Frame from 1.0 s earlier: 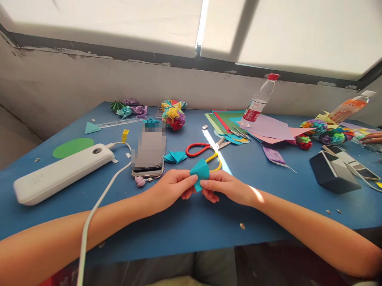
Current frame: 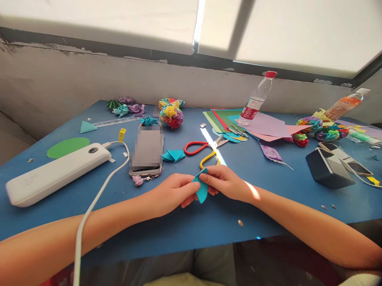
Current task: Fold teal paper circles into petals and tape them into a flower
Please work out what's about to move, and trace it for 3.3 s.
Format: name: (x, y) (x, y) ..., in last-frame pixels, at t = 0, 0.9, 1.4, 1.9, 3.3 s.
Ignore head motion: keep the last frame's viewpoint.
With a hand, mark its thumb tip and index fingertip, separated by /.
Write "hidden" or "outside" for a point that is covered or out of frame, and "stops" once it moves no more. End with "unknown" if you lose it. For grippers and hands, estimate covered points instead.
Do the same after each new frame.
folded teal paper petal: (202, 186) (198, 170) (201, 175) (200, 175) (196, 173)
left hand: (200, 185)/(195, 200) (196, 174)/(190, 192) (196, 179)/(190, 195) (198, 179)/(199, 187) (188, 177)/(185, 182)
right hand: (198, 178)/(206, 188) (207, 173)/(204, 172) (202, 172)/(203, 168) (200, 174)/(208, 185) (202, 173)/(196, 173)

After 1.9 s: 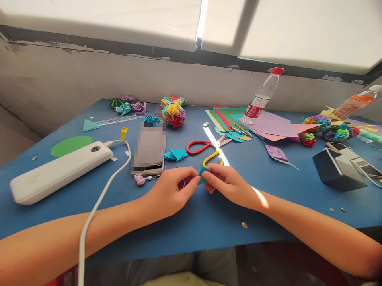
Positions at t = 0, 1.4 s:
left hand: (201, 179)/(201, 188) (190, 177)/(186, 182)
right hand: (202, 175)/(210, 186) (204, 173)/(198, 173)

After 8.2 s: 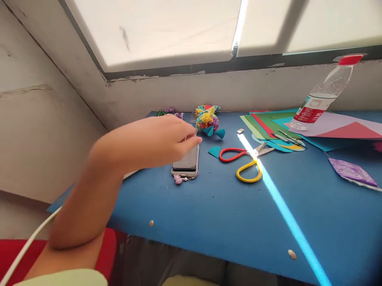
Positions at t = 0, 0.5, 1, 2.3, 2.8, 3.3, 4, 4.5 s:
bunch of folded teal paper petals: (210, 131) (210, 131) hidden (214, 154) (213, 159) (211, 158) (236, 140) (248, 135)
left hand: (203, 136)/(189, 148) (200, 137)/(196, 137) (207, 137)/(207, 132) (213, 154)/(218, 152) (216, 156)/(216, 154) (214, 155)/(217, 154) (231, 136)/(243, 130) (242, 140)/(244, 128)

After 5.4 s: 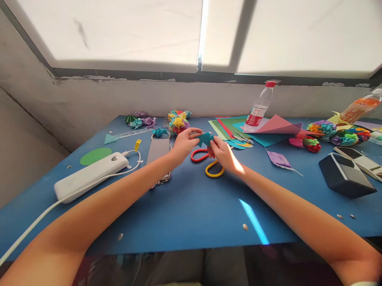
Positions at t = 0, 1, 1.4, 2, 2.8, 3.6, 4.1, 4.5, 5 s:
bunch of folded teal paper petals: (205, 139) (205, 140) (204, 140) (209, 141) (200, 138) (207, 138) (204, 135) (188, 133) (190, 142)
scissors with red and yellow handles: (209, 160) (209, 160) (209, 160) (209, 160) (209, 160) (209, 160) (209, 160) (218, 163) (210, 149)
left hand: (201, 141)/(203, 132) (201, 142)/(205, 133) (203, 144)/(205, 130) (206, 137)/(207, 133) (202, 136)/(199, 140) (206, 137)/(203, 144) (203, 138)/(201, 146) (191, 133)/(189, 133) (191, 140)/(188, 140)
right hand: (210, 141)/(211, 148) (207, 142)/(211, 150) (207, 142)/(210, 149) (207, 141)/(209, 149) (221, 142)/(221, 146) (207, 141)/(207, 150) (214, 150)/(209, 148) (230, 181)/(214, 165) (204, 157)/(214, 151)

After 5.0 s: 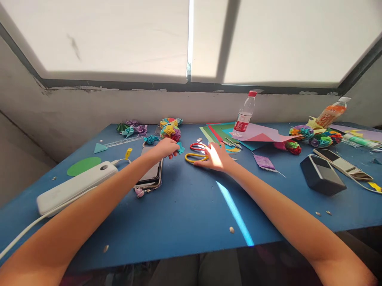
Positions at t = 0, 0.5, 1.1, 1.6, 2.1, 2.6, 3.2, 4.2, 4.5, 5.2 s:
scissors with red and yellow handles: (200, 155) (195, 146) (201, 148) stops
teal paper circle: hidden hidden hidden (223, 149) (223, 149) (224, 148) (226, 150) (226, 150) (225, 149) (190, 181)
right hand: (194, 163)/(204, 157) (187, 151)/(198, 146) (222, 151)/(225, 148) (224, 149)/(229, 152) (223, 148)/(229, 149) (223, 150)/(229, 150) (226, 148)/(230, 148) (225, 150)/(229, 144) (225, 150)/(227, 143) (199, 188)/(187, 187)

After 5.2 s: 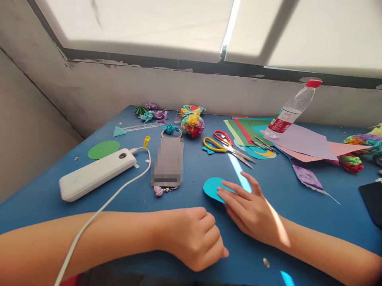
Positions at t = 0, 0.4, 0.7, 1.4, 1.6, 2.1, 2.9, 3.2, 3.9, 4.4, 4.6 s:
teal paper circle: (217, 189) (220, 180) (217, 183) (218, 182) (220, 183) (221, 184) (221, 182) (221, 177) (220, 181) (222, 179) (222, 177)
left hand: (224, 245)/(207, 238) (219, 216)/(228, 201) (216, 211)/(225, 194) (216, 209)/(226, 191) (217, 210)/(224, 190) (210, 194)/(212, 187) (211, 206)/(222, 203) (206, 202)/(217, 206) (211, 194)/(218, 187) (218, 192)/(220, 187) (217, 196)/(225, 185)
right hand: (228, 200)/(214, 195) (228, 184)/(224, 163) (226, 192)/(219, 182) (227, 192)/(220, 182) (228, 196)/(223, 185) (228, 210)/(241, 209) (231, 186)/(229, 181) (234, 185)/(227, 183) (233, 193)/(227, 191) (234, 186)/(228, 184) (236, 184)/(228, 177)

